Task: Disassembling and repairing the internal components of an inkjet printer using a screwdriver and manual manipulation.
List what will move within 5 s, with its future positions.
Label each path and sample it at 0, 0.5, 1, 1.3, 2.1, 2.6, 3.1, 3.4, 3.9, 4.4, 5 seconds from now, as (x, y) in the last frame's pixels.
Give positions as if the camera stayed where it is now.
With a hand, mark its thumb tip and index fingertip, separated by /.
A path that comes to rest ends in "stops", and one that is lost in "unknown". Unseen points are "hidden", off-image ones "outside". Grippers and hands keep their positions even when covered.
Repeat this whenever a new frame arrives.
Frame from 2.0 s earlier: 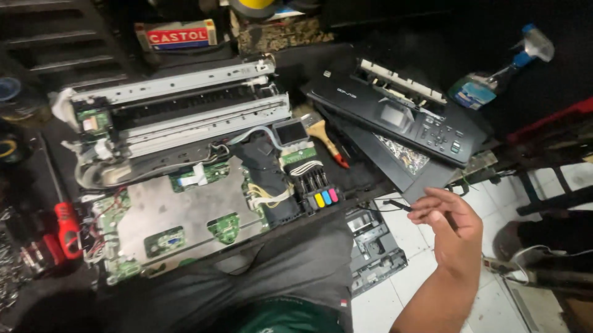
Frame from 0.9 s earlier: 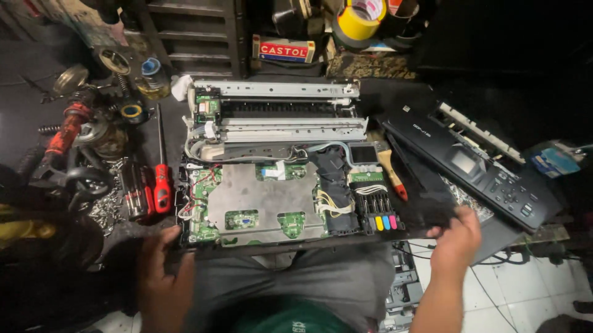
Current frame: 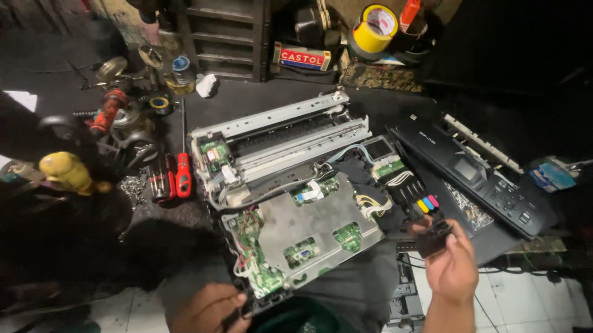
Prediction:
opened inkjet printer chassis: (296, 192) (305, 198) (311, 182) (318, 188) (317, 189) (318, 181) (311, 175) (312, 169) (309, 165) (304, 154) (304, 154)
black plastic printhead cover: (432, 239) (437, 204) (460, 176) (455, 174) (435, 188) (428, 150) (404, 117) (385, 113) (380, 104) (433, 133) (356, 180)
left hand: (249, 306)/(244, 298) (303, 330)/(289, 318) (311, 319)/(292, 307) (342, 328)/(328, 310) (196, 190)/(204, 167) (203, 216)/(199, 190) (207, 245)/(197, 215) (216, 247)/(202, 220) (221, 246)/(205, 218) (199, 256)/(188, 228) (261, 237)/(252, 193)
right hand: (451, 236)/(440, 228) (444, 194)/(445, 186) (476, 164)/(469, 162) (472, 163)/(467, 157) (455, 177)/(446, 173) (437, 132)/(432, 143) (407, 108)/(404, 113) (389, 103)/(383, 102) (378, 98)/(378, 101) (419, 144)/(431, 145) (354, 208)/(344, 159)

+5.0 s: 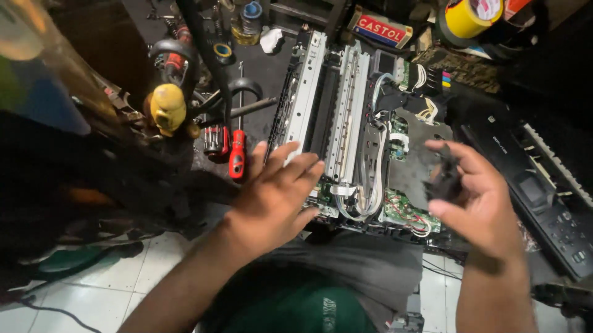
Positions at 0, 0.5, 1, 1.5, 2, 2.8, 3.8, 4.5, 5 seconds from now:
black plastic printhead cover: (445, 176) (486, 228) (475, 217) (472, 220) (405, 191) (434, 179) (359, 173) (371, 167) (347, 173)
left hand: (316, 212)/(318, 165) (301, 196)/(304, 186) (304, 191)/(313, 174) (305, 177)/(313, 164) (313, 194)/(318, 164) (338, 185)/(346, 163) (331, 196)/(342, 141) (367, 197)/(358, 185) (341, 153)/(321, 174)
right hand: (430, 205)/(430, 150) (464, 248)/(467, 194) (464, 238)/(469, 197) (481, 249)/(460, 200) (393, 215)/(395, 164) (428, 203)/(437, 157) (349, 195)/(358, 146) (362, 175)/(386, 140) (360, 202)/(357, 149)

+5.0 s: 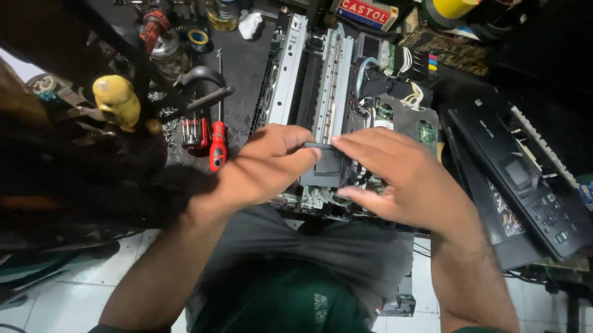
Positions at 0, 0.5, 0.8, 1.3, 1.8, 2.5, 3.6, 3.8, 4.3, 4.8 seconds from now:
black plastic printhead cover: (326, 165) (323, 167) (299, 170) (288, 169) (287, 166) (287, 168) (301, 168) stops
left hand: (319, 145)/(299, 167) (273, 149)/(278, 131) (258, 151)/(262, 136) (262, 155)/(268, 139) (266, 156)/(271, 140) (267, 159)/(267, 157) (284, 180)/(297, 162) (282, 179)/(294, 165) (283, 173)/(293, 161) (290, 185)/(294, 159)
right hand: (340, 194)/(335, 140) (332, 193)/(324, 146) (315, 197)/(304, 157) (312, 195)/(301, 154) (310, 190)/(299, 147) (307, 196)/(296, 148) (330, 189)/(317, 156) (326, 191)/(316, 158) (327, 190)/(319, 162) (378, 177)/(377, 132)

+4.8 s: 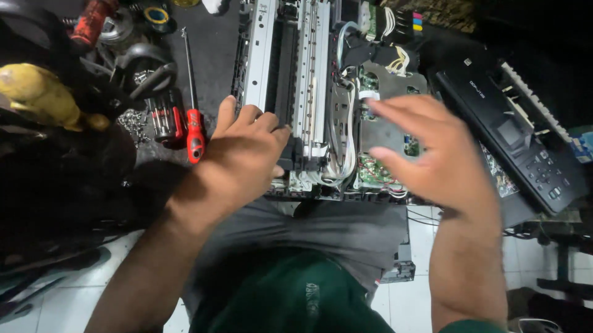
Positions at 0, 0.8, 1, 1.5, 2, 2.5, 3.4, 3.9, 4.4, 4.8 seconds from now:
black plastic printhead cover: (290, 154) (296, 164) (299, 166) (278, 157) stops
thin translucent encoder strip: hidden hidden hidden hidden hidden hidden hidden (424, 213) (347, 231) (354, 216)
left hand: (278, 171)/(279, 144) (291, 181)/(288, 162) (285, 179)/(289, 165) (291, 178)/(302, 143) (256, 216)/(264, 188) (333, 285)/(350, 263) (401, 221)/(405, 221) (360, 242)/(340, 245) (342, 253)/(327, 268) (334, 261)/(344, 256)
right hand: (368, 154)/(364, 106) (408, 235)/(403, 199) (411, 235)/(404, 201) (331, 196)/(339, 165) (344, 174)/(346, 171) (541, 247)/(528, 227) (397, 261)/(391, 255) (364, 221)/(358, 194) (347, 231)/(333, 222) (362, 203)/(350, 207)

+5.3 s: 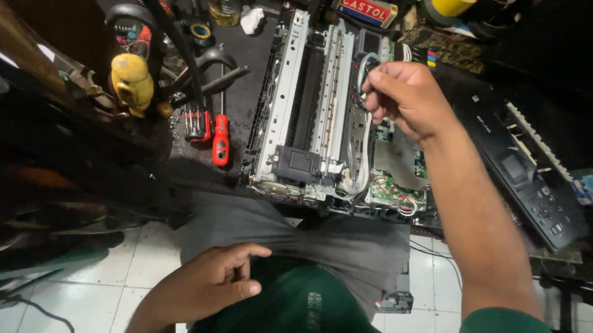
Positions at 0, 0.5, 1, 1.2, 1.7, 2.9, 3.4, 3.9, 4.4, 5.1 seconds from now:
thin translucent encoder strip: (367, 88) (353, 60) (354, 59) (379, 56) (441, 107) (460, 131) (396, 173) (402, 173) (330, 220) (338, 164)
left hand: (259, 285)/(272, 259) (269, 271)/(276, 248) (267, 262)/(276, 241) (283, 226)/(285, 197) (351, 219)/(352, 191) (312, 220)/(311, 221) (240, 268)/(244, 261) (242, 267)/(246, 261) (303, 236)/(311, 242) (304, 247)/(315, 239)
right hand: (368, 77)/(366, 91) (347, 67)/(350, 82) (350, 65)/(354, 78) (377, 64)/(378, 79) (446, 106)/(433, 121) (424, 134)/(405, 142) (431, 148)/(397, 157) (436, 150)/(401, 157) (435, 212)/(467, 196) (364, 145)/(341, 151)

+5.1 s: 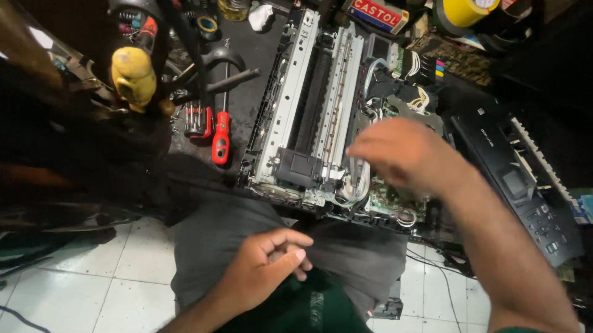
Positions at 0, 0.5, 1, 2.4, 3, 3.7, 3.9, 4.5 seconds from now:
thin translucent encoder strip: (341, 171) (325, 163) (319, 162) (323, 173) (301, 222) (321, 200) (321, 195) (312, 188)
left hand: (300, 253)/(312, 245) (297, 248)/(305, 240) (303, 225)/(302, 209) (303, 190)/(304, 206) (287, 248)/(279, 254) (307, 225)/(308, 219) (312, 214)/(310, 207) (301, 212)/(300, 196)
right hand: (370, 154)/(346, 158) (346, 147)/(328, 148) (331, 149)/(322, 154) (329, 170)/(311, 163) (341, 209)/(337, 185) (316, 226)/(317, 214) (324, 211)/(321, 204) (316, 191)/(309, 190)

